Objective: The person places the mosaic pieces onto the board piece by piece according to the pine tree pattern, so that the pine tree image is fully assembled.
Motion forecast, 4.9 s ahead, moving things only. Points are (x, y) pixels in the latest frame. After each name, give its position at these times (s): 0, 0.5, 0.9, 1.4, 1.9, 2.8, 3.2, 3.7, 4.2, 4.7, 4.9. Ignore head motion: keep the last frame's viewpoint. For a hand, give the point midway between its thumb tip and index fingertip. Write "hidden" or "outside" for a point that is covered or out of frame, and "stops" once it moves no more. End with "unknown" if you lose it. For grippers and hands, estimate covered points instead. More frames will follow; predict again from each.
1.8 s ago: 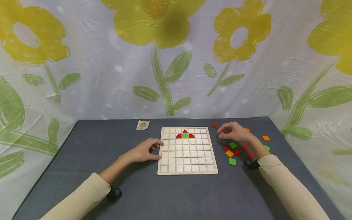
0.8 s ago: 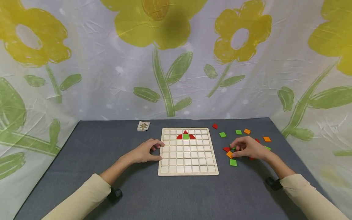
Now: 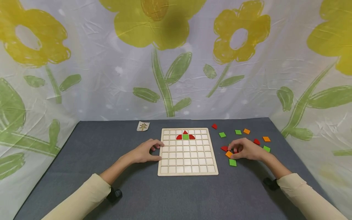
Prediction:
orange square tile: (229, 154) (229, 156) (229, 154) (224, 147) (217, 145) (199, 145) (192, 142) (187, 141) stops
right hand: (225, 154) (226, 154) (225, 154) (219, 146) (212, 145) (194, 143) (188, 140) (183, 139) stops

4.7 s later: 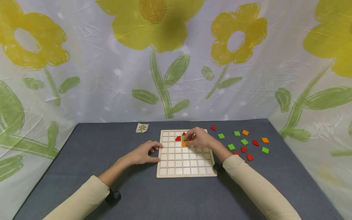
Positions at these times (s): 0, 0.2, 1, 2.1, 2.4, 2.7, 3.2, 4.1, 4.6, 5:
green square tile: (231, 147) (231, 147) (231, 147) (231, 147) (231, 147) (232, 147) (230, 148) (220, 148) (212, 146) (204, 143)
right hand: (182, 142) (183, 141) (203, 141) (224, 145) (224, 147) (224, 147) (224, 147) (215, 147) (206, 144) (198, 141)

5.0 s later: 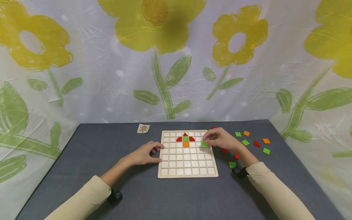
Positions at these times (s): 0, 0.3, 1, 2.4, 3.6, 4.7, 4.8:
green square tile: (205, 144) (196, 143) (181, 143) stops
right hand: (199, 141) (191, 141) (178, 141) (175, 143) (197, 138) (216, 136) (216, 137)

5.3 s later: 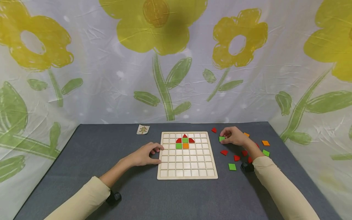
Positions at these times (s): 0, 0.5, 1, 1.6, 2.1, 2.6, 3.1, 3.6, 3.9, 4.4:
green square tile: (222, 139) (221, 140) (215, 139) (202, 147) (195, 145) stops
right hand: (216, 140) (217, 138) (211, 138) (198, 144) (191, 143) (189, 142) (188, 143) stops

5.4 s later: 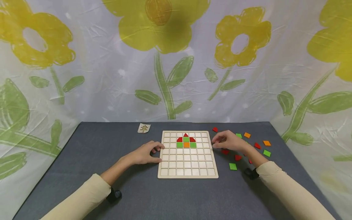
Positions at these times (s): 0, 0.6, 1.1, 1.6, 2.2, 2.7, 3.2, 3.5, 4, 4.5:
red quarter-circle tile: (225, 152) (225, 151) (225, 151) (225, 151) (226, 149) (220, 148) (211, 148) (204, 147) (196, 147) (186, 145)
right hand: (209, 144) (219, 151) (219, 152) (219, 152) (221, 149) (215, 148) (206, 148) (199, 147) (191, 145) (183, 144)

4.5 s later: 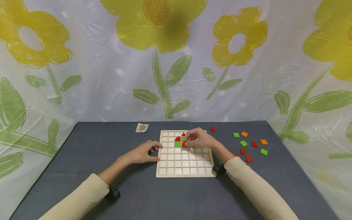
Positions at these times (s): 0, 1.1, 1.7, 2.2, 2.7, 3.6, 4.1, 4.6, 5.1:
red quarter-circle tile: (184, 144) (172, 144) stops
right hand: (181, 143) (168, 141) (168, 142) stops

